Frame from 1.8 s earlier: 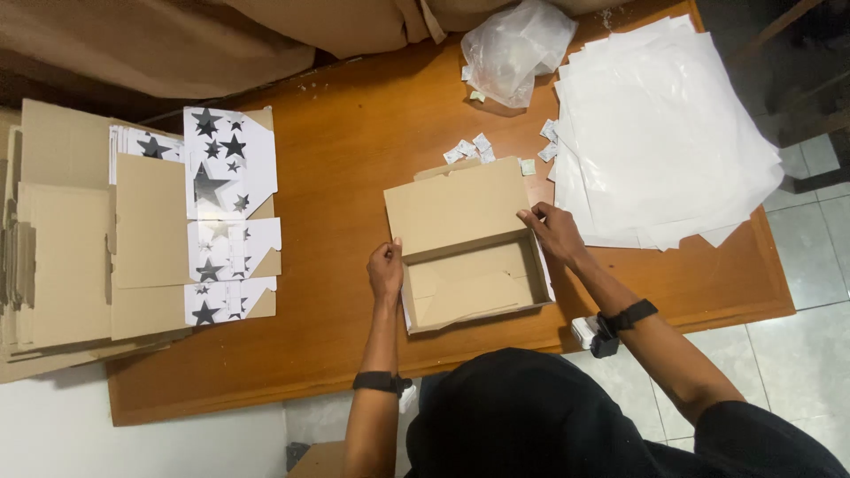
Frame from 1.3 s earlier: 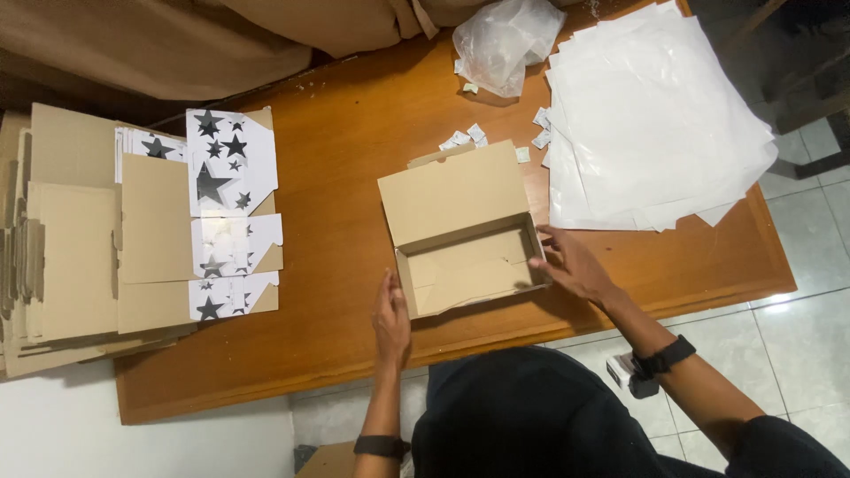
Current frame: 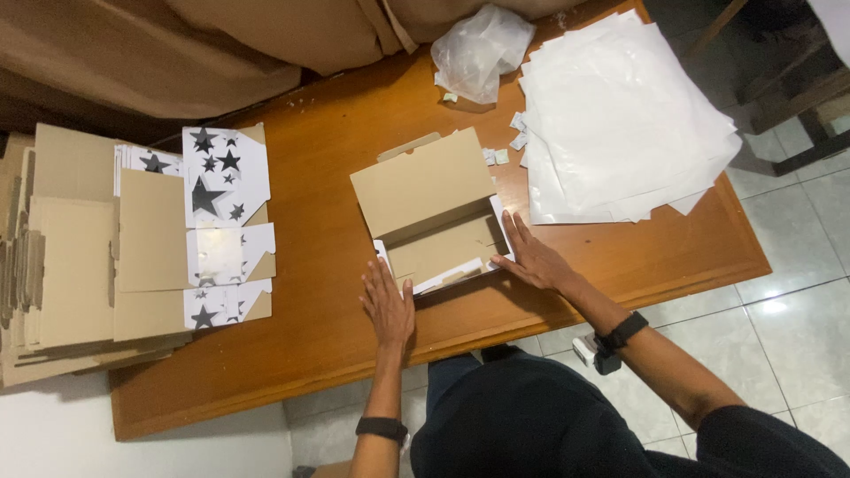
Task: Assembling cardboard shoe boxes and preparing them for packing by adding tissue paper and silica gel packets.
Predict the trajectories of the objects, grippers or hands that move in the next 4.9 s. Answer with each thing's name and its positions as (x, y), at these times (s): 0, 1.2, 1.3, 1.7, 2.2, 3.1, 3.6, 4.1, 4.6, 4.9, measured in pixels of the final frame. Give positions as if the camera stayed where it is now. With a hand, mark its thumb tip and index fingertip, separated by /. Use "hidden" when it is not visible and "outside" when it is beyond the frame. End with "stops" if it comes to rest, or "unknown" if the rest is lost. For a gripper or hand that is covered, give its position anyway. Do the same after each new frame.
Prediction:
star-patterned shoe box: (434, 220) (497, 216) stops
white tissue paper sheet: (627, 122) (627, 122) (627, 122) (627, 122) (569, 71) (574, 65) (589, 151) (516, 245) (511, 269) (519, 261)
left hand: (407, 282)/(379, 262) (555, 231)/(542, 200) (562, 218)/(548, 188) (561, 136)/(541, 122) (534, 108)/(510, 108) (544, 90)/(517, 77) (527, 76)/(505, 25) (442, 204)/(439, 208) (423, 255)/(425, 261) (435, 264)/(436, 269)
right hand: (495, 261)/(509, 213) (646, 243)/(682, 207) (644, 227)/(678, 192) (639, 127)/(653, 101) (602, 75)/(622, 54) (630, 56)/(624, 56) (650, 140)/(635, 137) (598, 243)/(602, 217) (595, 231)/(605, 207) (587, 209)/(595, 189)

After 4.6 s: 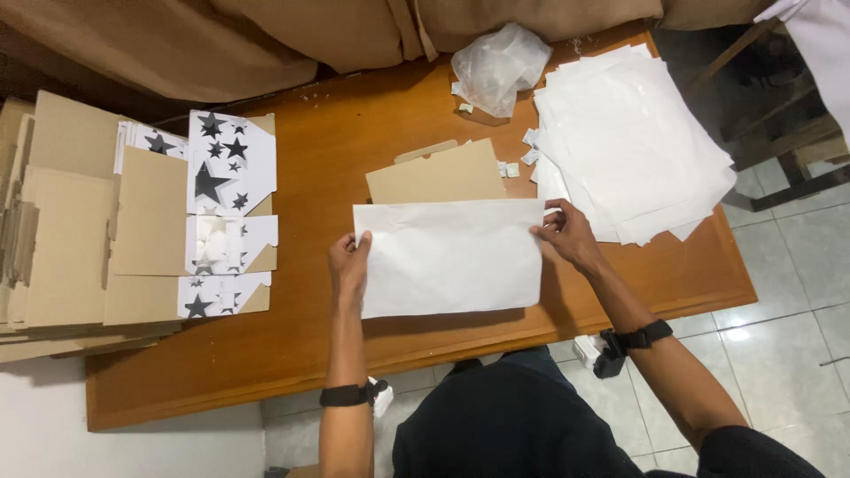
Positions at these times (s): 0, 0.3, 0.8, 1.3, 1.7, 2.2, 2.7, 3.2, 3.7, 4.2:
white tissue paper sheet: (450, 258) (460, 252) (464, 248) (461, 235) (458, 250) (457, 255) (455, 255) (454, 254) (457, 254) (457, 269)
left hand: (368, 235)/(370, 242) (381, 247)/(382, 253) (386, 245)/(384, 254) (431, 254)/(428, 232) (438, 267)/(430, 235) (424, 270)/(431, 236) (421, 270)/(432, 235) (437, 259)/(432, 243) (447, 269)/(434, 255) (476, 230)/(467, 214)
right hand: (530, 230)/(542, 210) (527, 210)/(536, 193) (523, 203)/(532, 186) (489, 243)/(473, 226) (481, 250)/(460, 223) (481, 246)/(463, 225) (480, 248)/(465, 223) (475, 263)/(471, 240) (473, 260)/(475, 243) (509, 228)/(509, 211)

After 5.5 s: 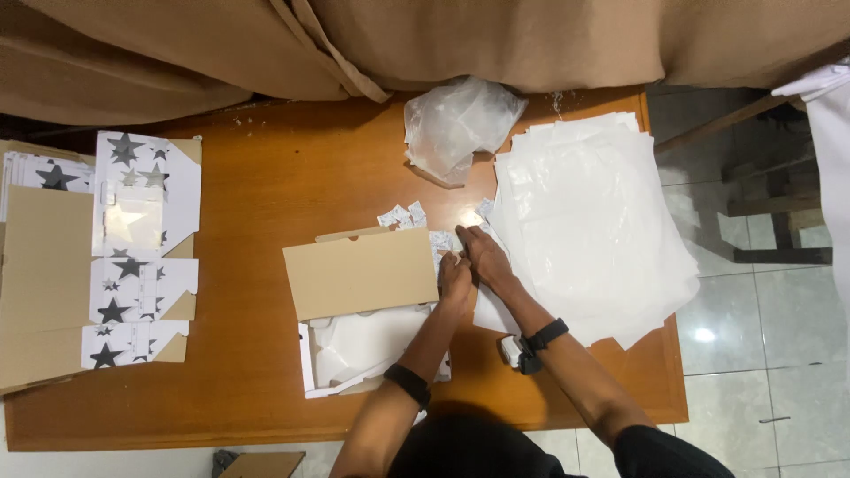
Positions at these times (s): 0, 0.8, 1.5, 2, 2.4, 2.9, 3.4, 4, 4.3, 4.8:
star-patterned shoe box: (365, 312) (365, 312) (365, 312) (373, 333) (377, 345) (369, 365) (359, 371) (369, 354) (372, 347) (369, 347)
small silica gel packet: (461, 248) (449, 354) (333, 477) hidden hidden hidden hidden hidden hidden hidden
left hand: (465, 260)/(456, 251) (458, 340)/(451, 323) (306, 459)/(312, 422) (257, 378)/(249, 354) (233, 388)/(256, 355) (238, 430)/(245, 407) (273, 474)/(263, 446) (308, 460)/(317, 450) (307, 449)/(319, 444) (319, 454)/(318, 448)
right hand: (466, 252)/(461, 228) (456, 346)/(454, 335) (356, 448)/(347, 434) (402, 377)/(428, 340) (429, 368)/(429, 341) (404, 408)/(411, 386) outside/(360, 447) (360, 465)/(350, 451) (361, 465)/(354, 446) (359, 462)/(344, 446)

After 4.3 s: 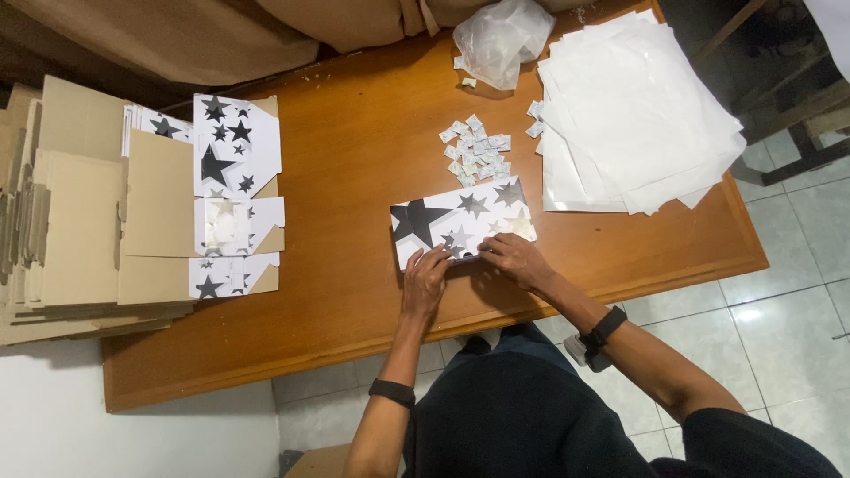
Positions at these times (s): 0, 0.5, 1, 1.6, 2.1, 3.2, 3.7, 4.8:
star-patterned shoe box: (464, 223) (462, 221) (464, 222) (463, 229) (460, 237) (482, 240) (434, 360) outside
left hand: (440, 268)/(451, 259) (454, 263)/(452, 255) (456, 264)/(455, 258) (455, 268)/(455, 260) (453, 280)/(452, 272) (588, 296)/(527, 287) outside outside
right hand: (491, 269)/(482, 252) (489, 266)/(473, 252) (481, 269)/(472, 255) (484, 265)/(469, 251) (491, 270)/(469, 256) (587, 234)/(549, 212) (565, 428)/(510, 399) outside

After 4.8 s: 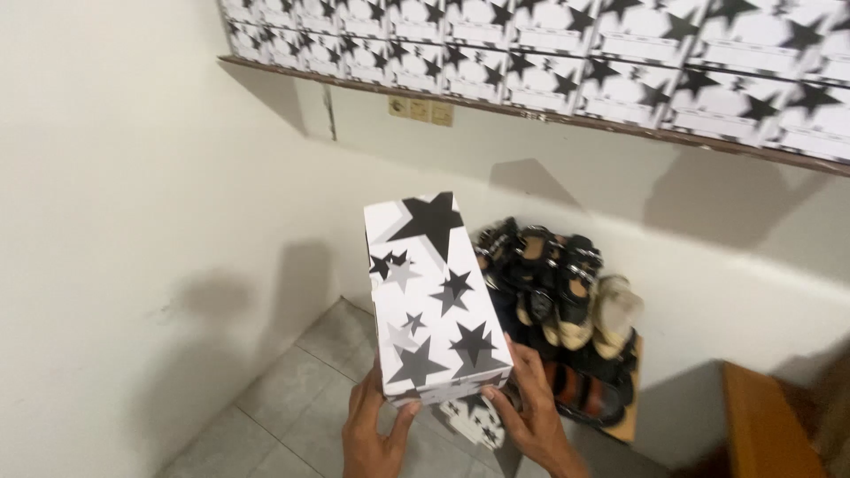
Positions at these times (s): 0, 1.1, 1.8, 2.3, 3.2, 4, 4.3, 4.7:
star-patterned shoe box: (436, 299) (328, 0) outside outside outside outside outside outside
left hand: (415, 402)/(386, 360) (281, 53)/(256, 20) outside outside outside (263, 33)/(259, 3) (264, 37)/(261, 6) (232, 54)/(222, 31)
right hand: (488, 389)/(501, 339) (335, 55)/(349, 15) outside outside (281, 0)/outside (275, 21)/(275, 6) (283, 30)/(282, 8) (264, 60)/(269, 39)

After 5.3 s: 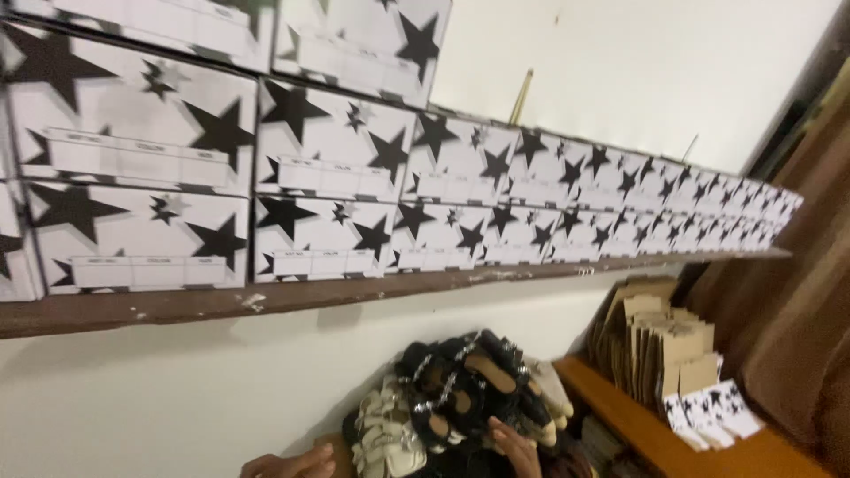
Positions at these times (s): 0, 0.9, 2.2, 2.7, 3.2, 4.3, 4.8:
flat star-patterned box blank: (704, 392) (704, 392) (704, 392) (704, 392) (647, 337) (684, 337) (785, 349)
left hand: (324, 477)/(322, 460) outside (718, 404)/(707, 393) (678, 377)/(669, 371) (623, 376)/(614, 374) (672, 351)/(662, 349) (758, 342)/(742, 338)
right hand: (497, 461)/(499, 431) outside (765, 428)/(773, 419) (707, 386)/(706, 380) (660, 376)/(665, 376) (713, 369)/(717, 369) (779, 390)/(786, 387)

